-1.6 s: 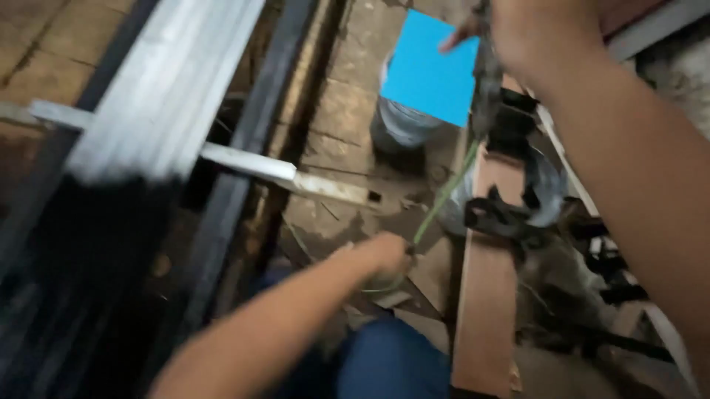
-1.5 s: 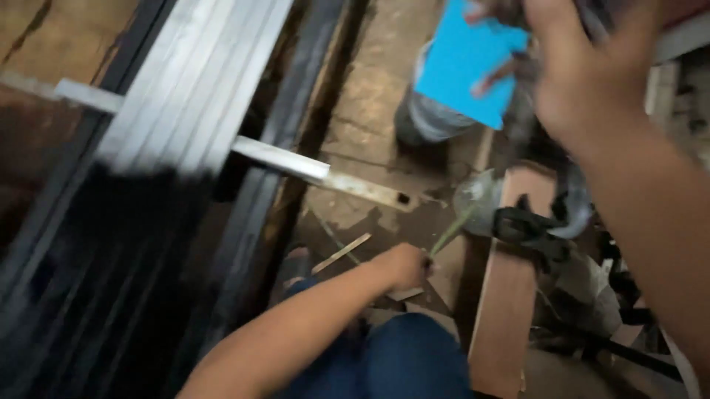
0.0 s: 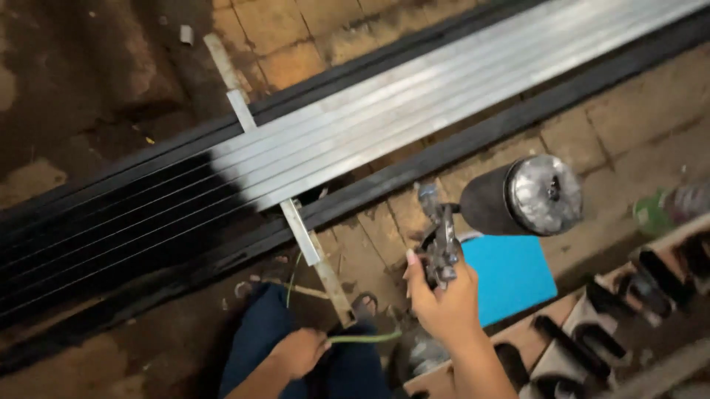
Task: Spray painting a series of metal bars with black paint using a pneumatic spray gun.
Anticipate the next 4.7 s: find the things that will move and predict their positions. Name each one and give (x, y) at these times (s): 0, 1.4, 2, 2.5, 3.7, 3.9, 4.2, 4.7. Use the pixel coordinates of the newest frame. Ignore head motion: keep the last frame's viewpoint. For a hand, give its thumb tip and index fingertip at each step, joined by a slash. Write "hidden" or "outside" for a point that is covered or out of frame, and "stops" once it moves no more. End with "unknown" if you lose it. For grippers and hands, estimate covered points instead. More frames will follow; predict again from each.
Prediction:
pneumatic spray gun with black paint cup: (475, 211) (328, 184) (308, 197) (300, 205) (308, 210) (306, 212) (311, 210) (297, 210)
green air hose: (338, 339) (334, 345) (335, 352) (290, 349) (263, 302) stops
left hand: (331, 342)/(323, 350) (329, 344)/(328, 346) (332, 354)/(335, 341) (312, 299)/(320, 290) (283, 243)/(287, 241) stops
right hand: (410, 255)/(412, 273) (311, 222)/(316, 215) (295, 222)/(302, 222) (286, 235)/(287, 235) (302, 251)/(301, 237) (301, 249)/(302, 236) (304, 250)/(304, 242) (290, 247)/(293, 244)

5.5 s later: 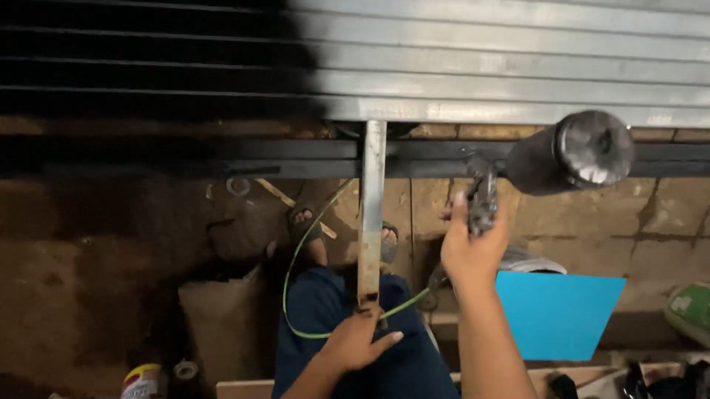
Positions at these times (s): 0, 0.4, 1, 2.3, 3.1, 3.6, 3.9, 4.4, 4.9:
pneumatic spray gun with black paint cup: (524, 170) (462, 158) (397, 148) (431, 161) (439, 170) (500, 162) (503, 155) (446, 153) (407, 151)
green air hose: (322, 336) (318, 338) (311, 341) (360, 324) (360, 324) (360, 324) (342, 328) (330, 332) (321, 335)
left hand: (397, 322)/(382, 322) (365, 340)/(356, 345) (350, 340)/(347, 344) (407, 230)/(411, 204) (432, 231)/(445, 226) (419, 251)/(426, 221) (416, 316)/(414, 302) (394, 329)/(393, 319) (348, 351)/(343, 333)
right hand: (456, 197)/(467, 189) (413, 198)/(417, 200) (363, 197)/(368, 193) (404, 224)/(406, 220) (404, 237)/(408, 238) (437, 214)/(440, 211) (454, 194)/(456, 195) (407, 203)/(411, 200) (372, 207)/(373, 205)

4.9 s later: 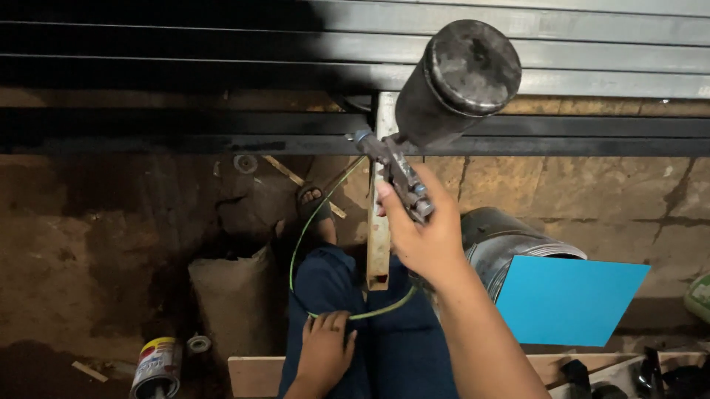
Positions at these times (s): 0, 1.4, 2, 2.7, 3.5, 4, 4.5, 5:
pneumatic spray gun with black paint cup: (422, 124) (597, 139) (575, 133) (495, 118) (414, 116) (444, 119) (519, 126) (571, 127)
green air hose: (327, 317) (357, 311) (357, 313) (352, 314) (338, 314) (340, 313) (348, 311) (356, 308)
left hand: (355, 333)/(349, 315) (364, 323)/(360, 311) (366, 321)/(362, 311) (365, 322)/(360, 312) (365, 322)/(359, 313) (365, 321)/(359, 312) (366, 321)/(360, 308) (368, 320)/(363, 303)
right hand: (381, 187)/(382, 184) (522, 167)/(524, 174) (508, 167)/(511, 176) (443, 168)/(452, 170) (378, 179)/(388, 175) (402, 173)/(408, 172) (460, 165)/(465, 172) (507, 159)/(512, 160)

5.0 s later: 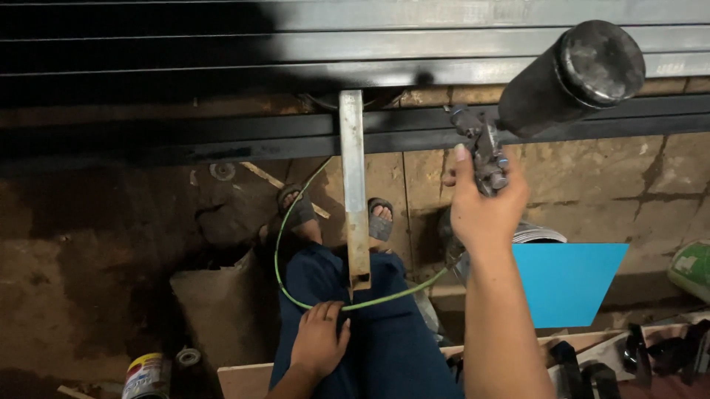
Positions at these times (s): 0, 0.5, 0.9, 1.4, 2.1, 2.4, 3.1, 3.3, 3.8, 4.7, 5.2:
pneumatic spray gun with black paint cup: (521, 113) (547, 118) (499, 105) (442, 101) (374, 90) (390, 91) (508, 112) (535, 120) (507, 113) (391, 93) (348, 104)
green air hose: (335, 309) (337, 309) (328, 311) (323, 314) (308, 310) (308, 310) (320, 310) (324, 310) (325, 310) (313, 311) (308, 314)
right hand: (463, 150)/(469, 150) (485, 151)/(498, 143) (444, 148)/(449, 155) (395, 156)/(406, 167) (337, 165)/(339, 153) (346, 157)/(353, 154) (447, 151)/(452, 150) (467, 155)/(479, 146) (444, 154)/(453, 159) (348, 158)/(356, 158) (312, 174)/(318, 172)

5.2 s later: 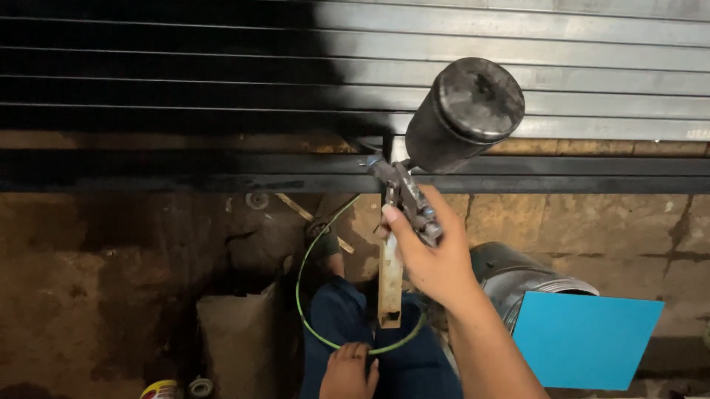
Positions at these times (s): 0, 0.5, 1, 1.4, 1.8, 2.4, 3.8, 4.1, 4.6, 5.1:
pneumatic spray gun with black paint cup: (427, 150) (461, 152) (520, 161) (577, 171) (607, 179) (567, 171) (612, 174) (578, 166) (485, 139) (421, 128)
green air hose: (338, 348) (337, 346) (337, 342) (343, 340) (353, 341) (355, 343) (359, 342) (353, 343) (340, 343) (339, 343)
right hand: (390, 208)/(391, 206) (414, 201)/(414, 207) (462, 203)/(462, 209) (512, 201)/(511, 205) (543, 202)/(544, 210) (517, 212)/(517, 219) (549, 202)/(549, 209) (521, 201)/(524, 200) (443, 185)/(447, 186) (385, 180)/(392, 182)

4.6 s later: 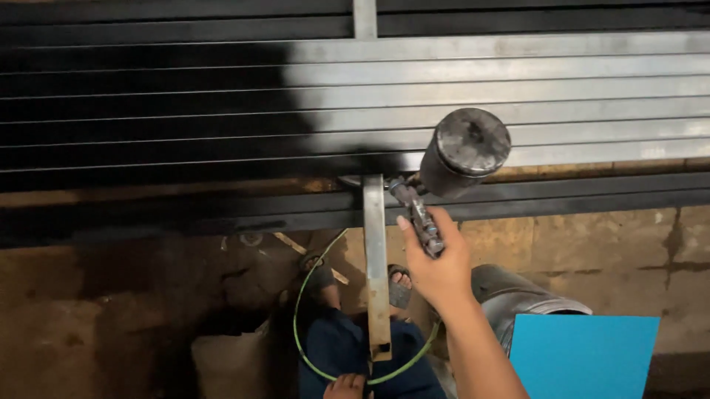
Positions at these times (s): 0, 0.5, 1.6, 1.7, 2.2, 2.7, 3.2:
pneumatic spray gun with black paint cup: (439, 180) (378, 174) (410, 169) (420, 168) (471, 173) (516, 174) (553, 177)
green air hose: (337, 379) (334, 380) (330, 376) (329, 373) (340, 376) (350, 371) (363, 373)
left hand: (372, 395)/(364, 379) (371, 393)/(364, 379) (366, 391)/(358, 381) (366, 391)/(358, 380) (372, 391)/(365, 379) (378, 393)/(372, 367) (382, 393)/(376, 368)
right hand: (405, 223)/(411, 223) (349, 223)/(358, 223) (374, 214)/(380, 215) (383, 215)/(389, 211) (427, 213)/(429, 221) (469, 207)/(471, 214) (499, 204)/(501, 212)

